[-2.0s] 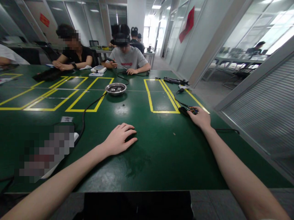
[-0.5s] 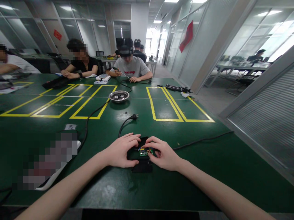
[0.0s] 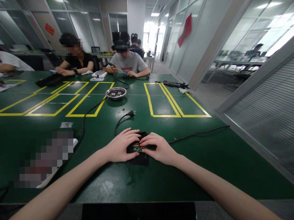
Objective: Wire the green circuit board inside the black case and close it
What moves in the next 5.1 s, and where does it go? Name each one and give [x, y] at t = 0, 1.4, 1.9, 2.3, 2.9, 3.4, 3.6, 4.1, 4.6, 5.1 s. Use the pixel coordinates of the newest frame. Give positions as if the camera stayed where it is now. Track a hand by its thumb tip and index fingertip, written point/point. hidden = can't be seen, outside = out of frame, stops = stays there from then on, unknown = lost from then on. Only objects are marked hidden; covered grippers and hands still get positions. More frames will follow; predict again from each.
black case bottom half: [139, 160] [137, 156] [137, 156] [137, 156] [136, 153] [136, 153] [136, 152] [137, 148] stops
black case lid: [142, 135] [135, 135] [135, 135] [135, 135] [135, 135] [135, 135] [135, 135] [135, 135] [135, 134] [137, 136]
left hand: [136, 155]/[141, 145] [130, 143]/[129, 141] [126, 147]/[121, 148] [126, 154]/[121, 154] [124, 154]/[123, 153] [124, 153]/[123, 152] [126, 154]/[122, 153] [128, 148]/[125, 150] [128, 136]/[127, 134] [130, 136]/[130, 134]
right hand: [141, 151]/[140, 150] [146, 145]/[146, 145] [147, 145]/[148, 146] [149, 148]/[148, 150] [146, 150]/[145, 150] [146, 150]/[143, 150] [146, 151]/[144, 151] [146, 147]/[147, 150] [145, 142]/[139, 133] [145, 137]/[146, 138]

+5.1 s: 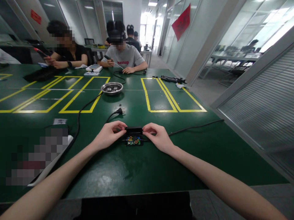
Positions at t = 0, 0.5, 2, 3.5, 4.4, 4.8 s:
black case bottom half: [134, 142] [134, 142] [135, 146] [138, 145] [138, 144] [143, 151]
black case lid: [134, 131] [134, 133] [134, 142] [137, 142] [137, 141] [142, 148]
left hand: [127, 132]/[127, 129] [127, 132]/[126, 130] [135, 149]/[125, 144] [137, 148]/[133, 144] [138, 146]/[137, 138] [142, 154]/[138, 145]
right hand: [143, 132]/[143, 133] [142, 134]/[139, 130] [138, 149]/[138, 140] [140, 148]/[135, 137] [141, 146]/[137, 139] [144, 161]/[145, 149]

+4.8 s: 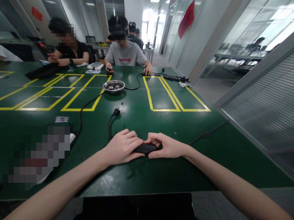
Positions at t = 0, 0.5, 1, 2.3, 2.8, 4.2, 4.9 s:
green circuit board with attached cables: hidden hidden hidden [195, 108] [193, 108] [142, 144] [140, 140]
black case bottom half: [145, 150] [172, 106] [184, 109] [187, 107] [187, 108] [143, 156] [140, 153]
black case lid: [145, 147] [173, 105] [185, 107] [191, 103] [191, 103] hidden [138, 131]
left hand: [144, 153]/[141, 144] [136, 139]/[141, 134] [136, 140]/[137, 141] [138, 143]/[138, 133] [138, 144]/[138, 137] [137, 150]/[138, 141] [134, 150]/[138, 134]
right hand: [147, 160]/[147, 148] [176, 105]/[177, 110] [181, 111]/[184, 108] [188, 109]/[191, 108] [186, 110]/[190, 108] [142, 149]/[137, 141] [142, 143]/[138, 139]

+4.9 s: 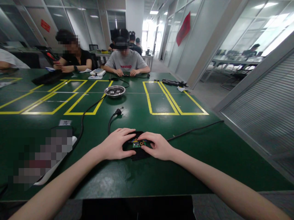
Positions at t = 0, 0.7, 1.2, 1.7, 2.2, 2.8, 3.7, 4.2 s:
green circuit board with attached cables: [140, 144] [138, 139] [137, 137] [137, 137] [138, 141] stops
black case bottom half: [140, 155] [139, 147] [139, 147] [139, 147] [138, 143] stops
black case lid: [137, 134] [136, 129] [136, 129] [136, 129] [136, 129] [136, 129] [136, 128] [138, 131]
left hand: [134, 153]/[138, 137] [133, 142]/[136, 136] [129, 138]/[130, 137] [127, 137]/[127, 138] [128, 141]/[128, 143] [128, 139]/[129, 142] [126, 132]/[128, 132] [129, 133]/[129, 133]
right hand: [142, 146]/[137, 143] [142, 138]/[138, 136] [142, 140]/[137, 137] [147, 135]/[145, 137] [148, 140]/[144, 141] [148, 139]/[145, 141] [147, 134]/[143, 132] [145, 132]/[146, 133]

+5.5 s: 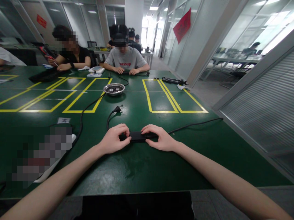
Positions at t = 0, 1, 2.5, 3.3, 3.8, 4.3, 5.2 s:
black case bottom half: [137, 140] [139, 141] [142, 143] [165, 111] [187, 110] [188, 110] [183, 110]
black case lid: [137, 136] [139, 138] [142, 140] [166, 110] [187, 108] [189, 108] hidden
left hand: [129, 137]/[126, 139] [137, 142]/[134, 140] [140, 145]/[138, 138] [137, 141]/[142, 130] [135, 141]/[135, 143] [136, 142]/[135, 144] [136, 143]/[136, 144]
right hand: [146, 140]/[141, 136] [140, 143]/[139, 136] [142, 148]/[141, 139] [167, 108]/[172, 113] [183, 111]/[188, 111] [186, 111]/[190, 109] [184, 112]/[187, 109]

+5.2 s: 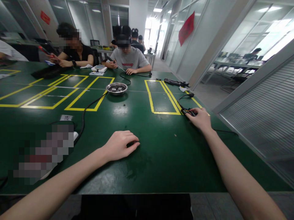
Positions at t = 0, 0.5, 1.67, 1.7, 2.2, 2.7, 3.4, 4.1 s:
green circuit board with attached cables: [190, 112] hidden [148, 141] [148, 141] [148, 139] [147, 140] [142, 142] [141, 141]
black case bottom half: [185, 112] hidden [127, 156] [127, 156] [130, 157] [133, 156] [138, 152] [138, 152]
left hand: [138, 143]/[138, 144] [139, 144]/[138, 145] [130, 147]/[143, 135] [129, 147]/[143, 135] [135, 153]/[143, 134] [134, 156]/[141, 137] [135, 144]/[139, 137] [133, 139]/[132, 141]

